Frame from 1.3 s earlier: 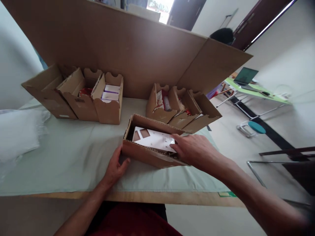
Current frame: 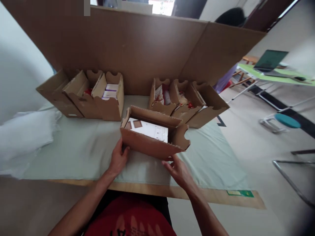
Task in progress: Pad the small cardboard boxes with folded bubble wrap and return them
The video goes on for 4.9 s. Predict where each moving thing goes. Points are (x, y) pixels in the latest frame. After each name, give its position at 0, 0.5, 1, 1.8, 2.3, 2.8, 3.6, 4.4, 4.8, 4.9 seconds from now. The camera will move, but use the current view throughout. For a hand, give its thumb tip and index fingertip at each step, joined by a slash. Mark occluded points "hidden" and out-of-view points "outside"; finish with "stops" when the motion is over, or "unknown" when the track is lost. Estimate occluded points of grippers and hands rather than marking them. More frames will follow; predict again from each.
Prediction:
cardboard box with white windowed cartons: (153, 135) (146, 120) stops
bubble wrap sheet: hidden hidden (15, 132) (20, 124) (112, 165) (132, 161) (129, 163) stops
bubble wrap sheet: hidden hidden hidden hidden (74, 185) (95, 181) (100, 179) (50, 151) (25, 137) (25, 137)
left hand: (129, 145)/(128, 137) (85, 143)/(81, 133) (49, 135)/(42, 128) (32, 143)/(41, 135) (117, 190)/(128, 188) (152, 188)/(155, 179) (93, 175)/(90, 176) unknown
right hand: (164, 159)/(164, 156) (167, 161)/(167, 155) (166, 161)/(165, 159) (166, 160)/(164, 159) (166, 145)/(174, 139) (165, 152)/(165, 155) (148, 171)/(145, 166) (147, 170)/(145, 166) (153, 169)/(150, 166) (155, 164)/(153, 161)

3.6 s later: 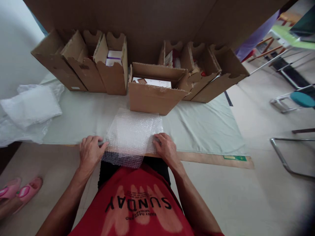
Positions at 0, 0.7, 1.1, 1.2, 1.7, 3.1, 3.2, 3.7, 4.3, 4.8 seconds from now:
bubble wrap sheet: (112, 146) (65, 122) (40, 109) stops
right hand: (155, 141)/(153, 136) (155, 139)/(153, 137) (160, 138)/(158, 136) (163, 134)/(160, 132) (159, 120)/(157, 120) (159, 127)/(160, 129) (159, 127)/(160, 129) (159, 127)/(160, 129) (167, 152)/(160, 147) (162, 155)/(156, 152)

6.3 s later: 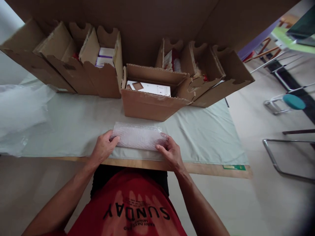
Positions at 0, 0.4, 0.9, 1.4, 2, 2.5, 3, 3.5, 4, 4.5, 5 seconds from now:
bubble wrap sheet: (139, 137) (141, 137) (140, 137) (138, 138) (130, 143) (129, 153) (127, 149) (129, 145) (128, 144) (127, 144) (129, 141)
left hand: (119, 136)/(116, 140) (120, 133)/(116, 137) (133, 143)/(137, 134) (134, 146)/(139, 140) (123, 157)/(134, 150) (121, 165)/(130, 166) (122, 170)/(125, 168) (121, 155)/(122, 148) (121, 154)/(125, 146) (121, 160)/(123, 155) (120, 152)/(122, 146)
right hand: (157, 144)/(159, 136) (159, 141)/(162, 133) (159, 141)/(162, 130) (158, 152)/(153, 144) (139, 167)/(139, 169) (139, 174)/(130, 170) (131, 168)/(130, 169) (132, 153)/(133, 155) (135, 167)/(128, 162) (131, 157)/(128, 155) (134, 148)/(136, 147)

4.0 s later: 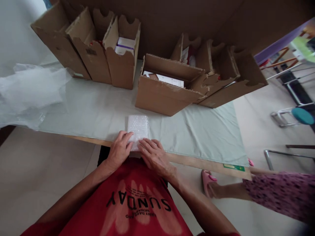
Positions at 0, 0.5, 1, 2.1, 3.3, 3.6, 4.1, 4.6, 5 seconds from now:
bubble wrap sheet: (138, 132) (138, 131) (140, 129) (142, 138) (200, 106) (215, 70) (195, 75) (191, 86) (197, 97)
left hand: (130, 141)/(134, 134) (131, 145)/(133, 141) (131, 137)/(133, 133) (136, 137)/(138, 129) (145, 135)/(145, 125) (141, 135)/(142, 132) (140, 136)/(143, 134) stops
right hand: (142, 154)/(137, 148) (140, 144)/(137, 142) (144, 136)/(146, 136) (147, 140)/(149, 135) (202, 108)/(206, 105) (224, 68)/(229, 67) (195, 77)/(196, 73) (193, 84)/(195, 80) (189, 84)/(189, 81)

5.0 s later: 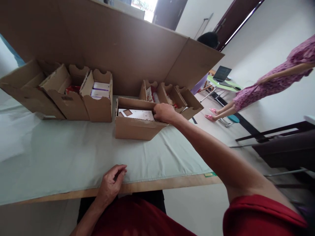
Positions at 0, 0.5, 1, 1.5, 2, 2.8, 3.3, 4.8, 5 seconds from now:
cardboard box with white windowed cartons: (139, 119) (139, 119) (150, 134) (156, 143) (123, 138) (128, 125) (134, 100) (134, 90) (134, 90)
cardboard box with purple-and-white cartons: (98, 96) (98, 96) (98, 96) (98, 96) (98, 96) (98, 96) (98, 96) (112, 118) (137, 137)
bubble wrap sheet: (163, 125) (171, 136) (171, 136) (171, 136) hidden hidden hidden hidden hidden
left hand: (124, 171)/(127, 168) (114, 143)/(106, 130) (128, 148)/(121, 138) (124, 168)/(120, 157) (116, 186)/(105, 169) (122, 156)/(108, 143) (130, 120)/(122, 111) (98, 154)/(94, 146) (100, 149)/(88, 138)
right hand: (156, 115)/(155, 112) (167, 139)/(168, 128) (164, 145)/(162, 138) (171, 159)/(168, 151) (146, 132)/(146, 120) (135, 150)/(136, 134) (139, 132)/(138, 127) (130, 128)/(126, 130) (171, 135)/(167, 130)

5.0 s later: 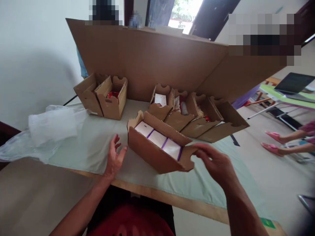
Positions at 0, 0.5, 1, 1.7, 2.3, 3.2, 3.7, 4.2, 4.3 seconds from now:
cardboard box with purple-and-white cartons: (158, 144) (166, 139) (170, 129) stops
bubble wrap sheet: (56, 128) (56, 128) (56, 128) (58, 126) (112, 148) (150, 166) (140, 164) stops
left hand: (125, 147)/(117, 135) (146, 147)/(141, 134) (130, 150)/(128, 139) (87, 134)/(77, 122) (82, 135)/(87, 137) (139, 180)/(144, 173) (136, 178)/(142, 174) (134, 165)/(137, 160) (134, 163)/(137, 156)
right hand: (196, 149)/(192, 144) (177, 155)/(176, 150) (177, 167)/(176, 161) (144, 166)/(142, 165) (129, 170)/(142, 145) (174, 166)/(173, 168) (144, 158)/(145, 157) (153, 159)/(152, 159) (156, 160)/(155, 160)

